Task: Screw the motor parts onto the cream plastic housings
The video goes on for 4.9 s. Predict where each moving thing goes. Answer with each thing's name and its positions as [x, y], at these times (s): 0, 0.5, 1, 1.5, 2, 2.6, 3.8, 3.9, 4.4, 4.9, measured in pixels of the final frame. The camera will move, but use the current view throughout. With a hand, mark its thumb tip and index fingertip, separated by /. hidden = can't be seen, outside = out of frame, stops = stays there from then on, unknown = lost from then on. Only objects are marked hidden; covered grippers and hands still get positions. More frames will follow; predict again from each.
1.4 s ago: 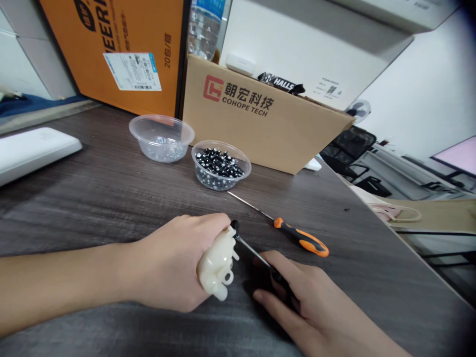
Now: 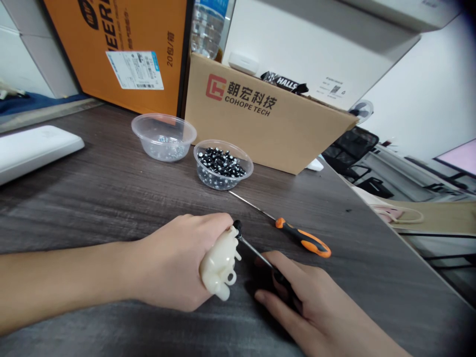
cream plastic housing with motor: [220, 263] [221, 262] [221, 263] [220, 263] [220, 263] [220, 262] [218, 253] stops
black-handled screwdriver: [274, 272] [275, 271] [275, 271] [275, 271] [275, 271] [275, 270] [278, 261] [279, 262] [279, 263] [277, 266]
left hand: [215, 280]/[216, 254] [214, 278]/[216, 255] [215, 279]/[218, 253] [216, 280]/[218, 253] [216, 281]/[218, 253] [217, 279]/[218, 254] [217, 270]/[215, 245] stops
right hand: [264, 289]/[262, 290] [262, 288]/[258, 286] [264, 286]/[259, 286] [265, 287]/[260, 287] [264, 289]/[261, 290] [263, 287]/[259, 287] [270, 263]/[272, 279] [270, 266]/[272, 281] [266, 268]/[265, 275] [264, 273]/[260, 275]

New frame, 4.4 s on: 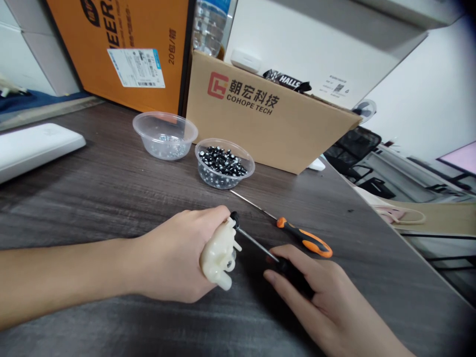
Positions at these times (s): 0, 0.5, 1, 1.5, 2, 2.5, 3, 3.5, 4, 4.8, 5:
right hand: [267, 267]/[265, 274] [265, 272]/[261, 275] [263, 277]/[262, 282] [262, 280]/[266, 290] [263, 283]/[266, 290] stops

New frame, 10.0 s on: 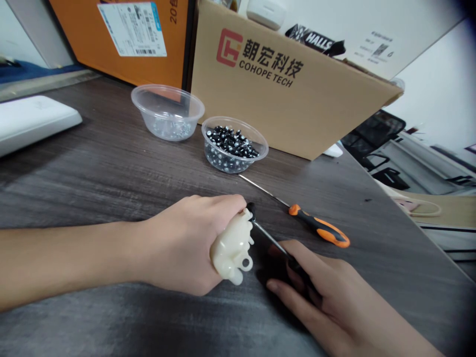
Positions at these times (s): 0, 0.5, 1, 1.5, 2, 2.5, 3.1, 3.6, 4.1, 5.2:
cream plastic housing with motor: [232, 247] [232, 246] [232, 247] [232, 246] [232, 246] [232, 246] [232, 246] [232, 247] [229, 221] [231, 240]
black-handled screwdriver: [290, 260] [290, 259] [290, 260] [290, 259] [290, 259] [290, 259] [290, 260] [277, 267] [312, 246] [310, 253]
left hand: [226, 262]/[228, 237] [225, 263]/[228, 239] [224, 261]/[229, 236] [224, 260]/[228, 236] [223, 260]/[227, 237] [225, 260]/[227, 236] [225, 259]/[226, 237] [227, 264]/[229, 238] [228, 241]/[240, 214] [236, 254]/[242, 228]
right hand: [275, 274]/[277, 280] [276, 277]/[276, 281] [274, 276]/[276, 282] [274, 277]/[276, 282] [272, 275]/[273, 277] [273, 277]/[274, 279] [270, 276]/[273, 278] [270, 275]/[267, 277] [309, 245]/[290, 245] [308, 255]/[291, 244]

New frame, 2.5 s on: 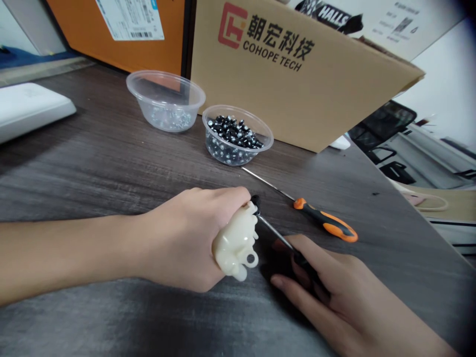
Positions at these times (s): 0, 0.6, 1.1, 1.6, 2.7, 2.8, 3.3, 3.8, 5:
cream plastic housing with motor: [236, 241] [236, 241] [236, 242] [233, 215] [235, 234] [235, 234] [236, 233] [236, 227] [229, 222]
black-handled screwdriver: [296, 254] [297, 256] [283, 262] [322, 241] [321, 249] [321, 248] [322, 250] [321, 249] [327, 250]
left hand: [228, 255]/[230, 230] [228, 254]/[229, 232] [230, 259]/[232, 232] [231, 236]/[244, 207] [240, 249]/[248, 222] [243, 248]/[250, 223] [234, 256]/[249, 224] [229, 249]/[251, 219] [240, 257]/[256, 216]
right hand: [278, 272]/[279, 274] [275, 271]/[278, 273] [275, 270]/[271, 272] [319, 240]/[298, 240] [319, 250]/[299, 239] [320, 250]/[300, 239] [322, 251]/[294, 240] [321, 252]/[311, 243] [331, 263]/[316, 262]

